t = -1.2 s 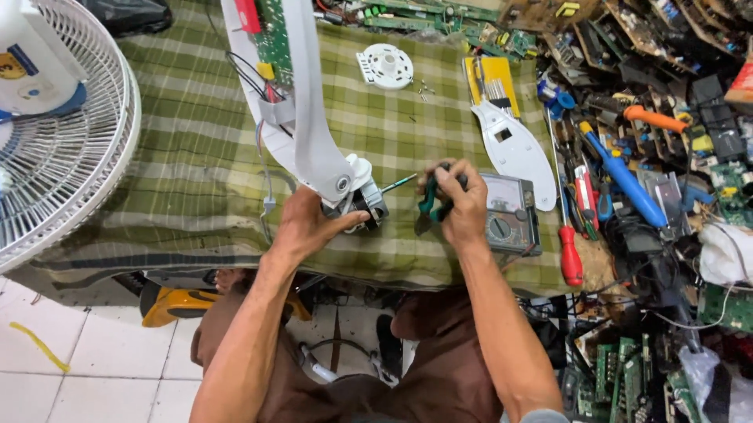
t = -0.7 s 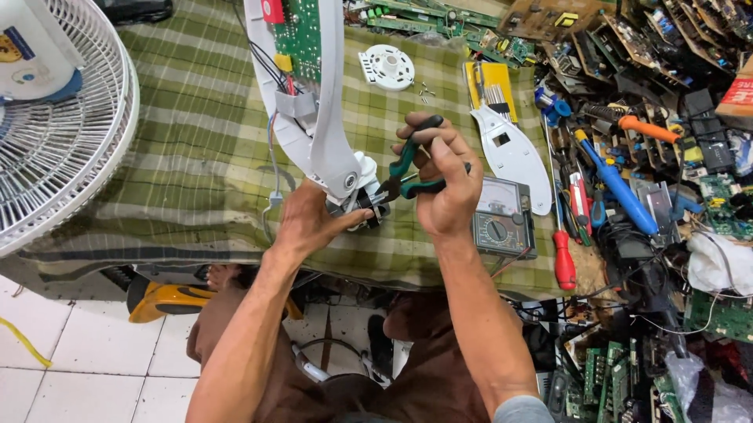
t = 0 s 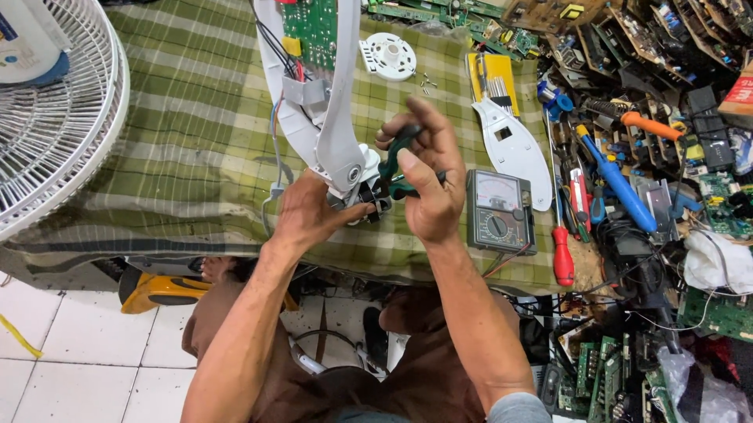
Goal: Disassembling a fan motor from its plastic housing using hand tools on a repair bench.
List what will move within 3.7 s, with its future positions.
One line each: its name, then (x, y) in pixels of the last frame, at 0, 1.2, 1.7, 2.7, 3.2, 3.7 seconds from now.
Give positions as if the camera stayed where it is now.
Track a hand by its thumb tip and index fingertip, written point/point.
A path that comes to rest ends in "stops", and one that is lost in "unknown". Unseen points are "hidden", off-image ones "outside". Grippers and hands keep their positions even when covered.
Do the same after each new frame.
green-handled pliers: (394, 173) (380, 152) (378, 177) (390, 168) (375, 136) (391, 177)
white plastic fan housing with motor: (334, 140) (335, 121) (309, 98) (311, 106) (326, 117) (324, 113)
left hand: (373, 207)/(350, 178) (374, 195)/(348, 154) (366, 179)/(343, 169) (369, 183)/(343, 159) (366, 194)/(341, 152) (367, 191)/(342, 158)
right hand: (404, 154)/(416, 103) (369, 126)/(372, 115) (363, 165)/(364, 158) (363, 161)/(358, 141) (376, 90)/(364, 70) (393, 168)/(389, 143)

